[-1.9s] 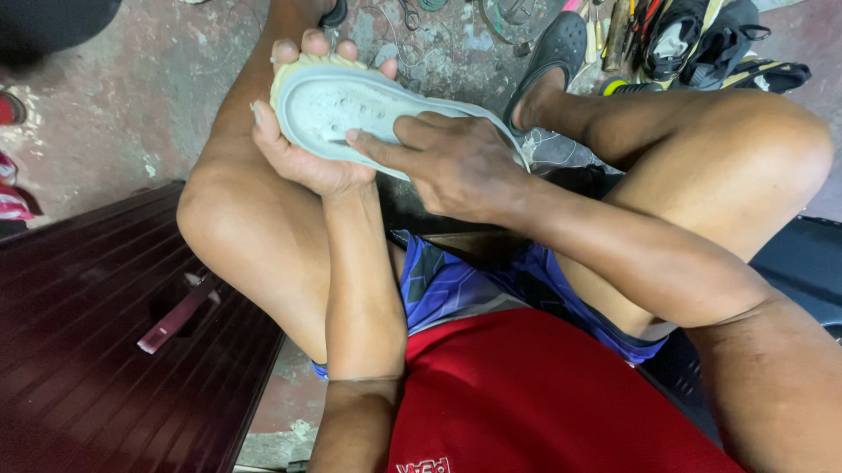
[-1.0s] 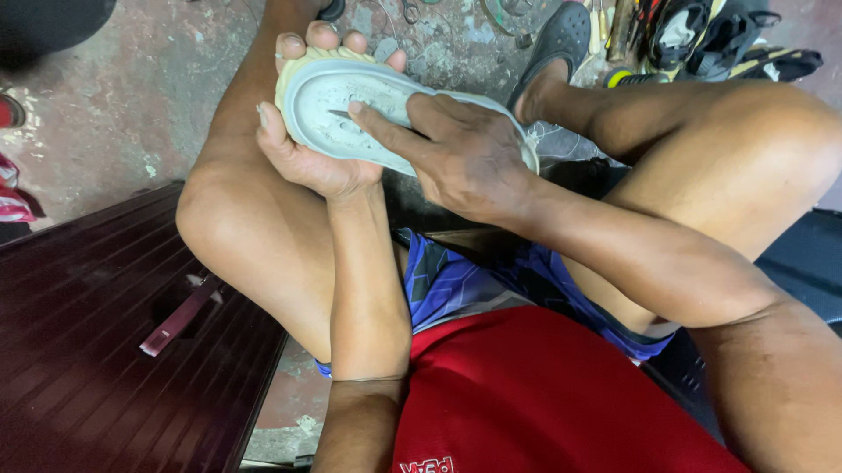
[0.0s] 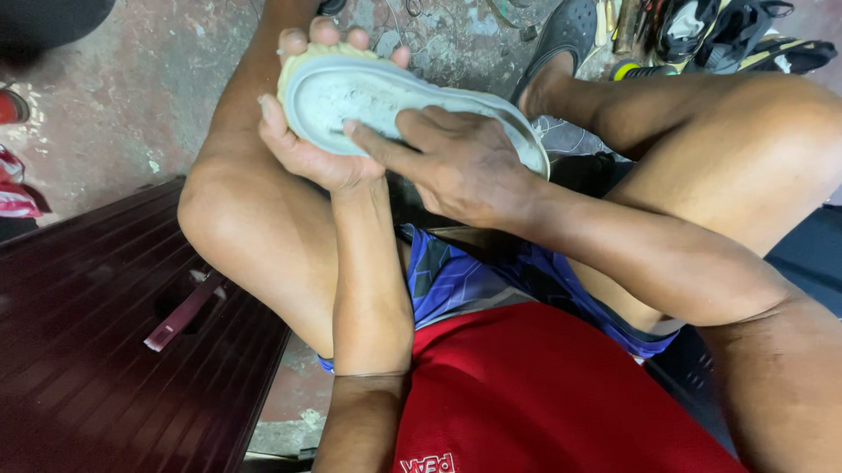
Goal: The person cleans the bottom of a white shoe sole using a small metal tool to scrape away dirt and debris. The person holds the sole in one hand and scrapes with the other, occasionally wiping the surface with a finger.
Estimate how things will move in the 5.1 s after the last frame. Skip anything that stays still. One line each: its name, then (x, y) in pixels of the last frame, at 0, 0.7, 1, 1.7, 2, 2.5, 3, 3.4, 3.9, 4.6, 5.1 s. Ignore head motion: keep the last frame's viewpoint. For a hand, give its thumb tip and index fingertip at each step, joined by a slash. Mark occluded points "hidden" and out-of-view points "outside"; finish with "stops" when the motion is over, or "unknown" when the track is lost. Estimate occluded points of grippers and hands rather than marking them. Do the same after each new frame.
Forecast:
white shoe sole: (391, 112) (394, 114) (395, 118) (422, 167) (410, 170) (372, 217) (377, 231) (389, 233) (359, 281) (352, 259) (344, 258)
thin metal scraping blade: (345, 131) (344, 138) (349, 142) (472, 103) (446, 115) (384, 179) (395, 179) (412, 175) (358, 255) (358, 213) (350, 216)
left hand: (264, 106)/(305, 61) (266, 108)/(310, 63) (263, 107)/(305, 65) (257, 110)/(304, 55) (245, 158)/(225, 148) (278, 194)/(259, 191) (260, 240)/(261, 248) (270, 254)/(255, 252) (272, 259)/(261, 263) (271, 252)/(258, 259) (292, 254)/(279, 257)
right hand: (409, 164)/(351, 131) (406, 169)/(348, 131) (405, 167)/(354, 131) (442, 147)/(447, 116) (437, 158)/(451, 121) (387, 212)/(390, 169) (395, 219)/(400, 173) (406, 215)/(410, 169) (359, 280)/(353, 245) (356, 249)/(351, 213) (352, 245)/(342, 212)

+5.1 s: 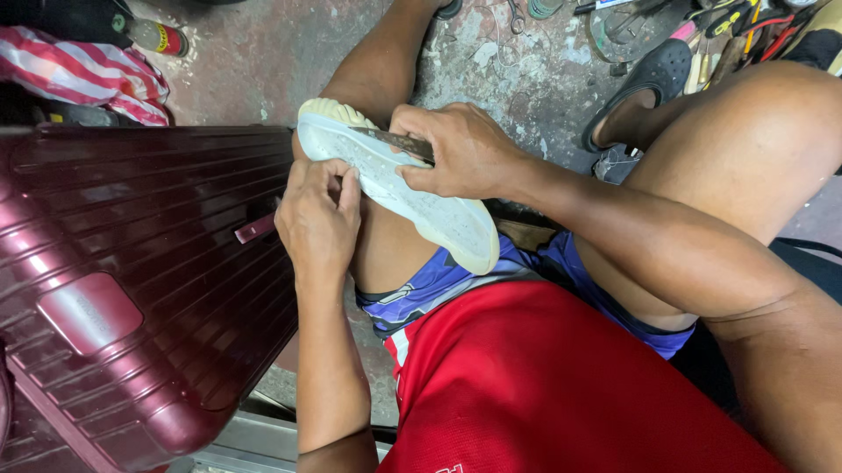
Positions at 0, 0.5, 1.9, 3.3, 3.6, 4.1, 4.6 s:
white shoe sole: (395, 185) (392, 180) (392, 176) (400, 177) (402, 165) (386, 182) (382, 143)
thin metal scraping blade: (410, 146) (411, 142) (413, 138) (417, 113) (415, 110) (408, 123) (408, 115)
left hand: (353, 173)/(343, 171) (348, 170)/(339, 173) (348, 157)/(338, 159) (368, 180)/(354, 141) (398, 170)/(366, 131) (229, 187)/(263, 112) (258, 150)/(292, 78)
right hand: (405, 172)/(404, 141) (403, 172)/(405, 138) (403, 166)/(404, 135) (406, 145)/(400, 129) (408, 144)/(399, 126) (395, 154)/(380, 135) (411, 123)/(401, 96)

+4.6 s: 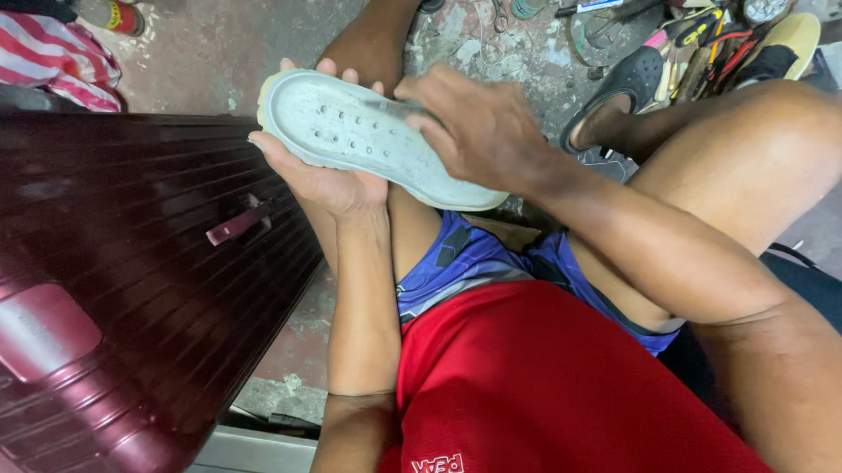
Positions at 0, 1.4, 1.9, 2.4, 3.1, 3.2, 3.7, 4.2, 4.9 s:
white shoe sole: (382, 141) (391, 130) (390, 130) (379, 140) (372, 153) (376, 161) (368, 137) (515, 130) (561, 105)
thin metal scraping blade: (414, 112) (389, 111) (379, 133) (390, 153) (500, 139) (524, 123) (537, 122) (639, 59) (778, 48)
left hand: (249, 141)/(288, 67) (267, 140)/(304, 58) (259, 136)/(300, 59) (239, 148)/(280, 65) (225, 158)/(269, 83) (218, 167)/(262, 88) (187, 151)/(233, 48) (393, 155)/(338, 52) (412, 177)/(344, 79)
right hand: (417, 121)/(408, 92) (406, 148)/(364, 116) (409, 154)/(382, 127) (413, 174)/(390, 140) (467, 157)/(443, 115) (488, 129)/(487, 90) (493, 149)/(502, 111) (592, 91)/(582, 88) (760, 37)/(685, 41)

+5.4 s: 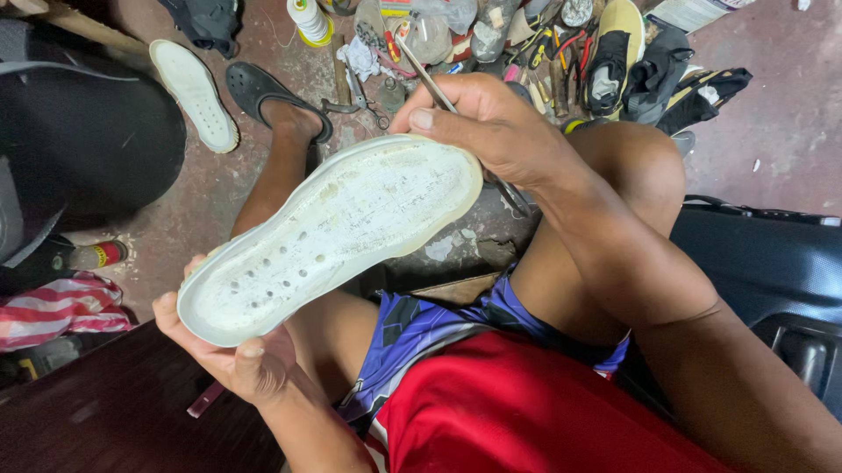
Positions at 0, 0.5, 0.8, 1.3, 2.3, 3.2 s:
white shoe sole: (331, 231) (319, 252) (303, 305) (336, 336) (375, 334) (376, 322)
thin metal scraping blade: (454, 114) (434, 128) (393, 166) (343, 213) (341, 231) (338, 228)
left hand: (255, 341)/(170, 293) (254, 371)/(164, 321) (164, 425)/(166, 347) (337, 329)/(305, 299) (355, 266)/(356, 275) (362, 270)/(352, 281)
right hand: (417, 121)/(398, 134) (397, 146)/(378, 144) (356, 188)/(340, 184) (322, 251)/(312, 246) (342, 264)/(333, 256) (341, 247)/(330, 245)

